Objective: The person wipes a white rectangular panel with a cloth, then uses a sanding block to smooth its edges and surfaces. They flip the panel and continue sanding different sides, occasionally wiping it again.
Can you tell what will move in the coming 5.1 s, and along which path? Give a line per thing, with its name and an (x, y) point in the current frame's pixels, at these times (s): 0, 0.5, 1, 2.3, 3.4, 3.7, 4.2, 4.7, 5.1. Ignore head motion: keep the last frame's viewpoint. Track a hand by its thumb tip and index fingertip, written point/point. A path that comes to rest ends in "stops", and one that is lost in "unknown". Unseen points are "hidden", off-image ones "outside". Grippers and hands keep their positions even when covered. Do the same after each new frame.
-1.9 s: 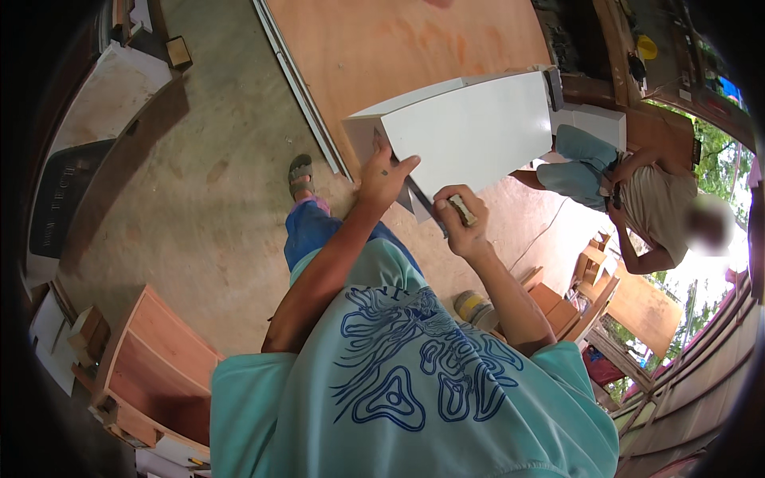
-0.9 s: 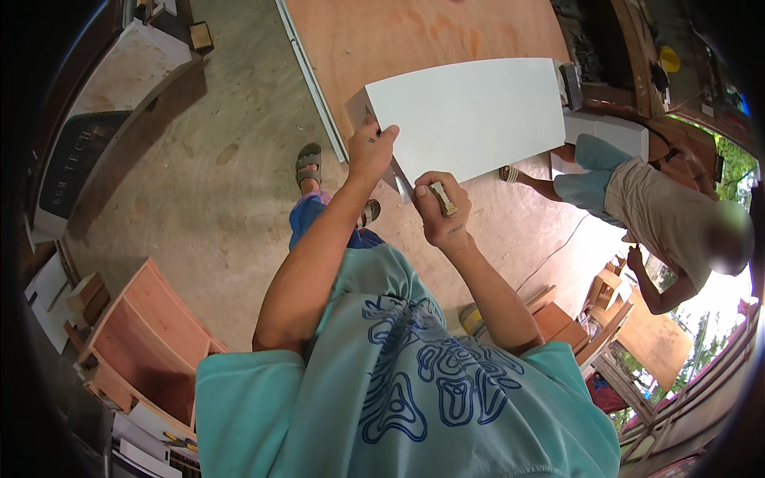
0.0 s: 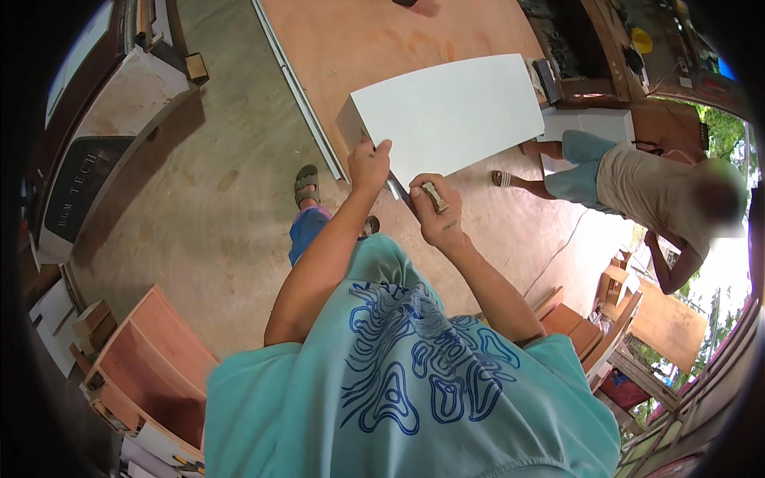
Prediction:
metal try square: (412, 201) (409, 198) (402, 182) (409, 183) (404, 198) (410, 249) (440, 244) (425, 189) (404, 152)
left hand: (386, 143)/(377, 143) (385, 137)/(379, 145) (385, 138)/(380, 147) (365, 147)/(360, 132) (387, 155)/(365, 139) (357, 215)/(364, 193) (372, 203)/(369, 226) (412, 212)/(388, 192) (420, 192)/(387, 170)
right hand: (412, 189)/(410, 186) (407, 182)/(406, 179) (406, 170)/(405, 172) (424, 152)/(419, 152) (408, 190)/(407, 189) (470, 192)/(450, 200) (481, 275)/(457, 243) (436, 215)/(435, 165) (406, 164)/(399, 122)

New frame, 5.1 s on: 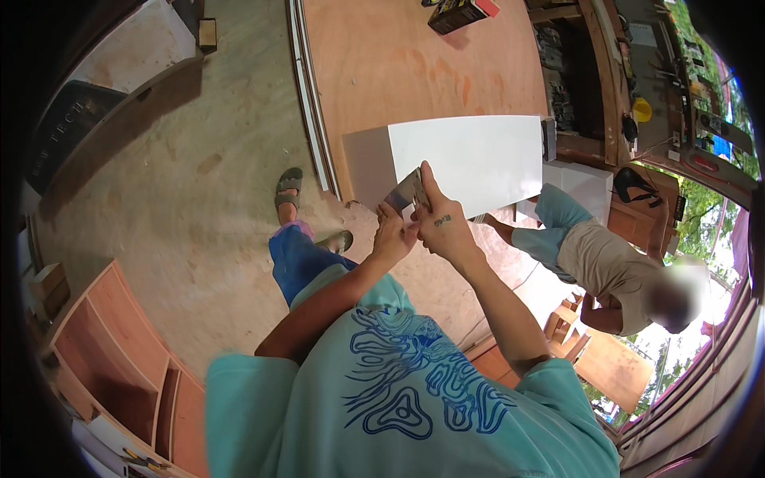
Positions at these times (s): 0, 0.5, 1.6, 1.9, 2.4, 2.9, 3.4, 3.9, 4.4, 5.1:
metal try square: (414, 189) (425, 197) (493, 126) (509, 172) (511, 224) (399, 286) (428, 237) (414, 219) (408, 229) (403, 231)
left hand: (415, 227)/(387, 198) (434, 242)/(392, 208) (410, 168)/(384, 141) (413, 192)/(385, 166) (411, 245)/(393, 227) (325, 201)/(346, 211) (383, 160)/(366, 154) (400, 167)/(382, 152) (397, 170)/(382, 150) (400, 171)/(396, 162)
right hand: (422, 208)/(425, 164) (432, 203)/(435, 159) (509, 159)/(540, 113) (518, 208)/(552, 163) (516, 254)/(526, 221) (459, 299)/(460, 280) (437, 228)/(431, 226) (428, 220)/(424, 219) (418, 228)/(417, 225) (412, 237)/(410, 236)

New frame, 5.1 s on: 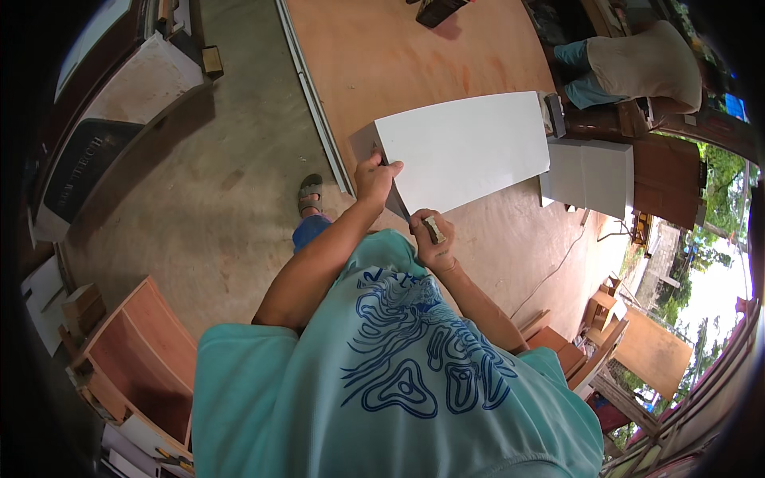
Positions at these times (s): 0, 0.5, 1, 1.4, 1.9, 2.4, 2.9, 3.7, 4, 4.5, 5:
metal try square: (409, 217) (411, 220) (416, 218) (409, 221) (428, 269) (429, 234) (410, 212) (421, 291) (428, 304) (433, 281) (414, 317)
left hand: (401, 161)/(397, 153) (399, 162)/(397, 157) (399, 162)/(392, 155) (386, 176)/(377, 165) (421, 236)/(399, 206) (376, 225)/(381, 195) (383, 208)/(384, 177) (388, 232)/(381, 193) (392, 234)/(382, 194) (377, 176)/(383, 172) (401, 213)/(397, 184)
right hand: (415, 222)/(413, 220) (422, 222)/(420, 223) (425, 216)/(422, 218) (414, 229)/(414, 230) (431, 269)/(433, 271) (441, 225)/(439, 228) (421, 213)/(418, 215) (418, 291)/(418, 293) (424, 304)/(422, 306) (432, 271)/(430, 276) (412, 311)/(409, 315)

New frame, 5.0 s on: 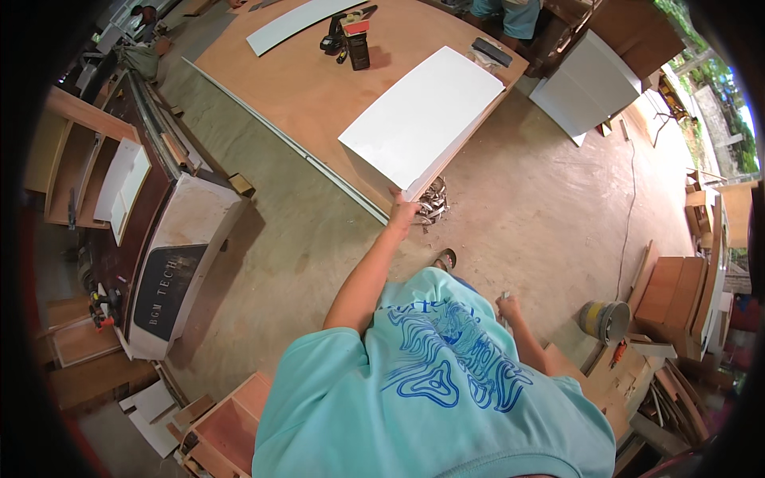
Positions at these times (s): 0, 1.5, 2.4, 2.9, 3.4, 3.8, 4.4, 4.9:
metal try square: (502, 305) (519, 312) (462, 215) (385, 149) (344, 143) (333, 113) (532, 95) (569, 81)
left hand: (418, 204)/(405, 187) (354, 164)/(342, 160) (422, 228)/(432, 219) (413, 177)/(382, 176) (408, 168)/(383, 164) (385, 172)/(379, 166) (364, 142)/(335, 145) (451, 85)/(454, 85)
right hand: (497, 299)/(496, 305) (511, 312)/(511, 314) (501, 245)/(464, 212) (394, 152)/(376, 127) (346, 136)/(334, 120) (361, 118)/(351, 112) (556, 105)/(541, 98) (591, 93)/(580, 90)

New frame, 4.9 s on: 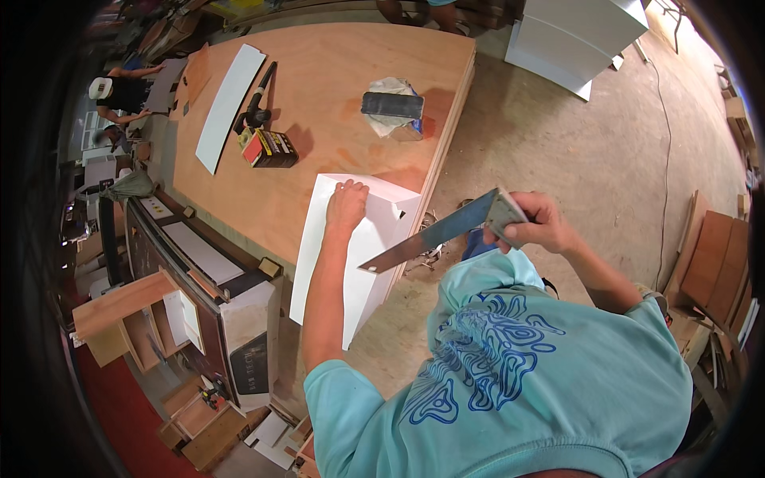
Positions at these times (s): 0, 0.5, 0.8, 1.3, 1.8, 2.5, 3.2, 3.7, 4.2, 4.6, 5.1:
metal try square: (464, 221) (460, 205) (418, 268) (366, 258) (357, 258) (364, 255) (357, 263) (361, 269) (353, 280) (357, 265) (362, 259)
left hand: (358, 200)/(364, 191) (438, 245)/(432, 225) (445, 289)/(407, 300) (409, 236)/(397, 255) (401, 227)/(397, 245) (406, 209)/(399, 226) (400, 218)/(392, 235) (397, 226)/(389, 241) (385, 239)/(381, 253) (397, 232)/(389, 247) (399, 218)/(391, 232)
right hand: (508, 234)/(493, 220) (504, 226)/(488, 208) (448, 268)/(422, 251) (374, 259)/(336, 278) (351, 263)/(333, 286) (350, 273)/(341, 287) (339, 277)/(334, 297) (348, 281)/(342, 300) (342, 294)/(338, 312) (349, 276)/(335, 297) (350, 272)/(344, 289)

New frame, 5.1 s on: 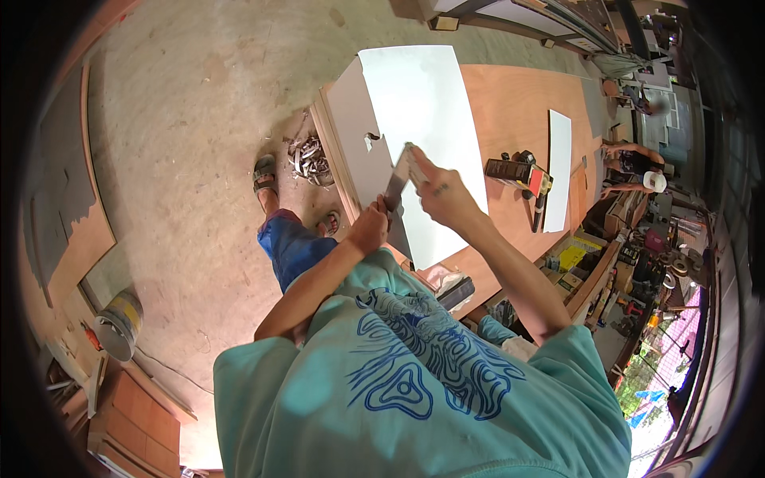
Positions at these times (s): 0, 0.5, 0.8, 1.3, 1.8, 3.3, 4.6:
metal try square: (403, 171) (407, 147) (409, 140) (408, 151) (398, 141) (398, 111) (392, 71)
left hand: (386, 219)/(380, 195) (385, 195)/(377, 169) (386, 184)/(377, 159) (414, 190)/(394, 182) (418, 193)/(396, 177) (417, 169)/(389, 154) (409, 131)/(384, 127)
right hand: (427, 185)/(417, 147) (436, 167)/(429, 127) (434, 163)/(430, 120) (431, 175)/(428, 129) (424, 154)/(414, 116) (419, 115)/(408, 84) (414, 61)/(398, 41)

